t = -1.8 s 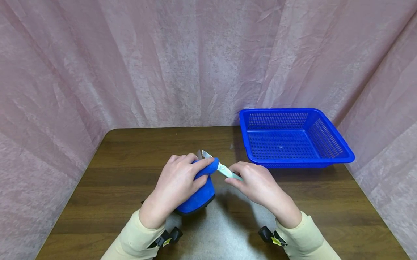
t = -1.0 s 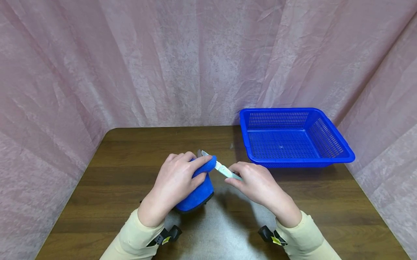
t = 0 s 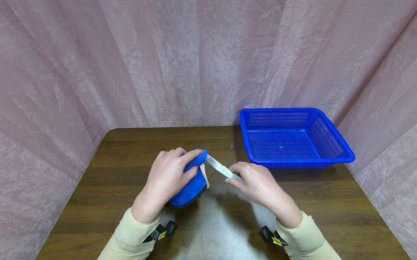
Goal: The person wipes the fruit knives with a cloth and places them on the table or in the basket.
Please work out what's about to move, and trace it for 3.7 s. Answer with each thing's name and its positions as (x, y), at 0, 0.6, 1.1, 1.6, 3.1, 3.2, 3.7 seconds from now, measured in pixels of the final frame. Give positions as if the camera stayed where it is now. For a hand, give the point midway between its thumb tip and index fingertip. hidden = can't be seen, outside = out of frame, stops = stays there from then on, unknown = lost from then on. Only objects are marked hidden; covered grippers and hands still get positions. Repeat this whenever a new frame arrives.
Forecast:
blue cloth: (190, 185) (188, 183) (187, 182) (189, 185) (196, 196) stops
fruit knife with light blue handle: (223, 169) (223, 169) (223, 169) (233, 163) (260, 138) stops
left hand: (199, 158) (195, 156) (192, 154) (196, 156) (206, 170) stops
right hand: (225, 178) (225, 179) (226, 178) (234, 173) (261, 148) (262, 147) (261, 144)

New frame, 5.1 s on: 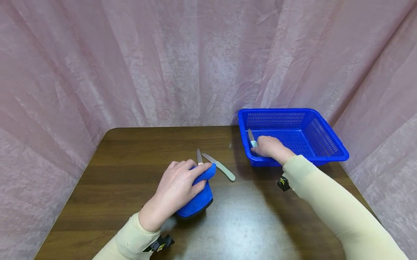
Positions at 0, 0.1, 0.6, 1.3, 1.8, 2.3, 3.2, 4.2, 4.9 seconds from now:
right hand: (253, 150) (253, 151) (253, 152) (254, 152) (250, 145) (247, 139) (229, 164) (226, 174) (221, 171)

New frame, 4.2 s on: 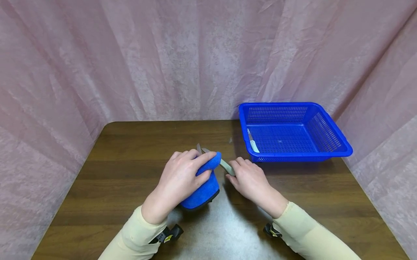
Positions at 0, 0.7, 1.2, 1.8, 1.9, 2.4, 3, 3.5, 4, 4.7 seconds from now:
blue cloth: (201, 188) (201, 188) (201, 188) (202, 189) (202, 189) (199, 187) (198, 185) (195, 182) (196, 175) (197, 177)
fruit knife with pale green handle: (223, 163) (222, 163) (221, 161) (222, 165) (223, 165) (220, 164) (222, 161) (223, 159) (222, 156) (219, 155)
left hand: (211, 161) (211, 161) (211, 162) (212, 163) (212, 163) (209, 161) (206, 158) (203, 155) (203, 147) (206, 150)
right hand: (227, 171) (221, 167) (220, 164) (224, 170) (224, 170) (225, 169) (223, 167) (223, 165) (221, 162) (218, 162)

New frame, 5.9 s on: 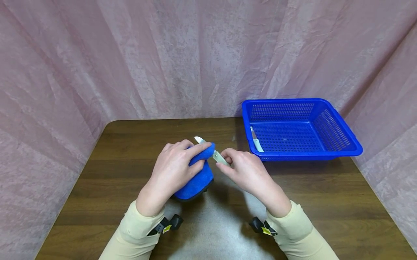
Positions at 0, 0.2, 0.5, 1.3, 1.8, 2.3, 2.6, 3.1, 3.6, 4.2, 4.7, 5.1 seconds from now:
blue cloth: (196, 178) (195, 178) (194, 177) (195, 179) (195, 179) (192, 176) (190, 175) (187, 173) (185, 172) (187, 172) (191, 177) (189, 175)
left hand: (205, 151) (204, 150) (203, 150) (205, 153) (204, 152) (201, 149) (199, 147) (195, 145) (193, 144) (194, 144) (200, 149) (197, 147)

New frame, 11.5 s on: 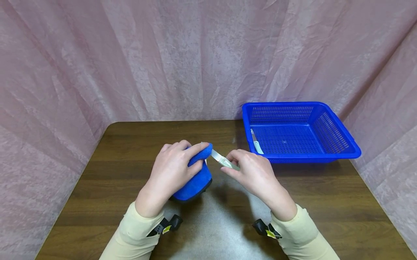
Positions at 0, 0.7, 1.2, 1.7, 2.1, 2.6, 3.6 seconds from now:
blue cloth: (194, 180) (188, 175) (195, 180) (203, 187) (200, 184) (195, 181) (195, 180)
left hand: (204, 151) (197, 147) (205, 152) (214, 160) (211, 157) (205, 152) (205, 151)

